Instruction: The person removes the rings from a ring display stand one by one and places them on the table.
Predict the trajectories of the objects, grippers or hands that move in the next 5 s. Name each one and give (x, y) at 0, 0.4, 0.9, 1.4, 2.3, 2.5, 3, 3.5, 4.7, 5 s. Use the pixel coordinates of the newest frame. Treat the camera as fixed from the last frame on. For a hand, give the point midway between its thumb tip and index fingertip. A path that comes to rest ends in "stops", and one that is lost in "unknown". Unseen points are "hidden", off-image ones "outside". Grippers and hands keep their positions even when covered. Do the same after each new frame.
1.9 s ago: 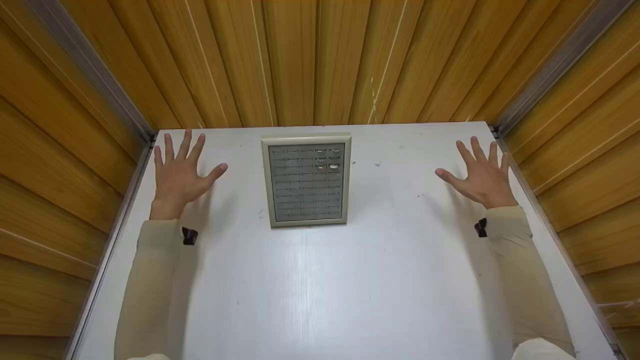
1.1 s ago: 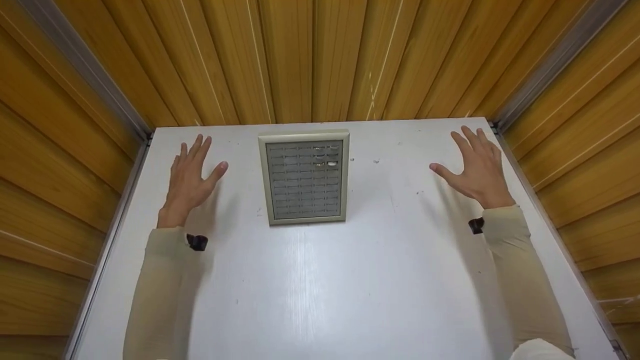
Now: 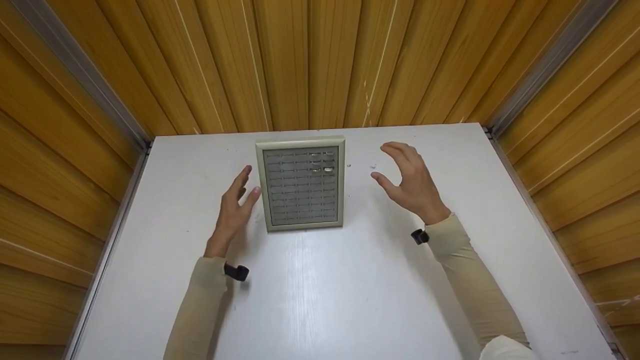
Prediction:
wide silver ring: (328, 170) (328, 170) (328, 170) (327, 169) (327, 169) (328, 170) (328, 170) (328, 172) (363, 177) (369, 181)
left hand: (260, 178) (268, 186) stops
right hand: (381, 164) (357, 171) (335, 175) (331, 173) (333, 172) (333, 172) (333, 173) (335, 174) (369, 179) (374, 183)

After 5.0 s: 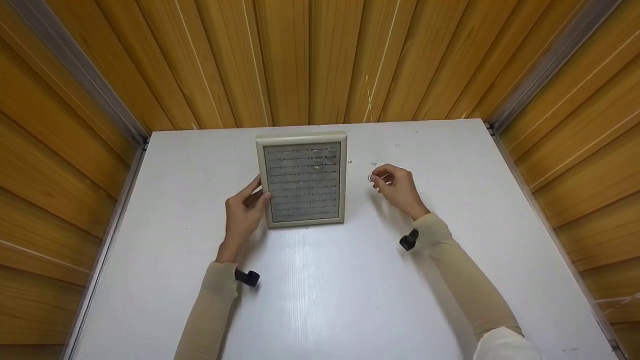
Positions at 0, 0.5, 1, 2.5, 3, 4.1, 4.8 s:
right hand: (377, 180) (383, 189) (383, 191) (369, 173) (351, 172) (322, 172) (322, 170)

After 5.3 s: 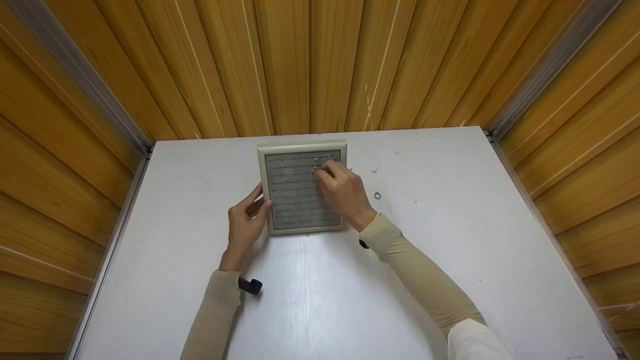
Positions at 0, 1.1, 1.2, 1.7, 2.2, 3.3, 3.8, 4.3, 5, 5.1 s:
shiny gold-toned ring: (316, 174) (318, 175) (317, 175) (319, 178) (333, 177) (375, 181) (384, 187) (389, 193) stops
right hand: (323, 179) (324, 180) (324, 180) (325, 182) (339, 179) (381, 184) (393, 191) (397, 196) stops

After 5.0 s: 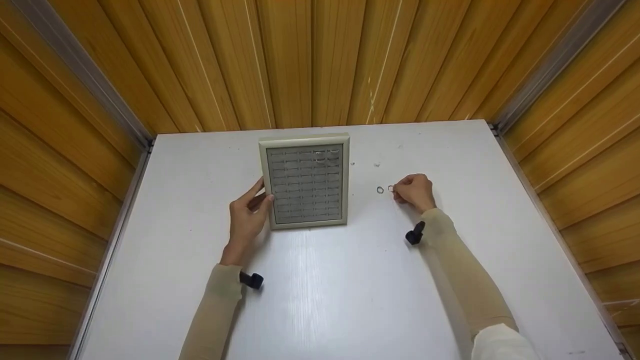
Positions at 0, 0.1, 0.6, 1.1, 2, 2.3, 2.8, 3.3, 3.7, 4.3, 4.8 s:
right hand: (401, 191) (401, 191) (393, 178) (364, 164) (336, 163) (338, 162) (340, 161) (340, 162) (339, 163) (339, 163) (346, 163)

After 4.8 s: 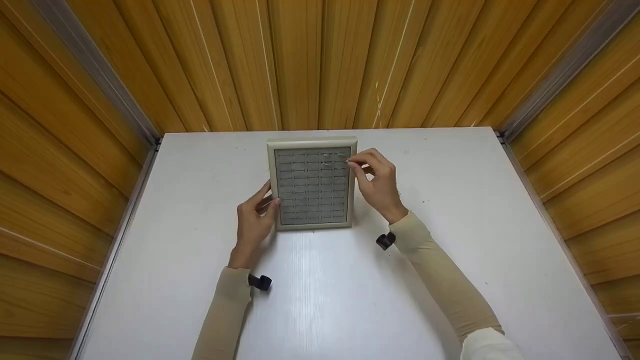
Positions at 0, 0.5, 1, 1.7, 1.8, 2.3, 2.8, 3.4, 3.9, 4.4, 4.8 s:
thin silver ring: (348, 162) (359, 169) (369, 174) (385, 187) (385, 189) (390, 199) (387, 203) stops
right hand: (353, 167) (367, 173) (376, 178) (393, 190) (393, 191) (396, 201) (395, 207) (394, 207) (395, 205) (387, 190) (372, 177)

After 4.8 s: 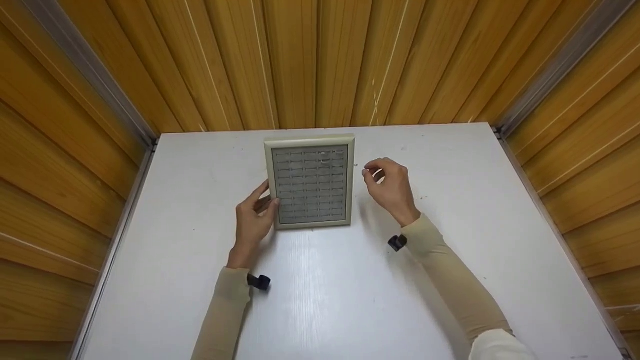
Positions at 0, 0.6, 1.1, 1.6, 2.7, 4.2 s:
right hand: (370, 174) (353, 166) (340, 166) (332, 167) stops

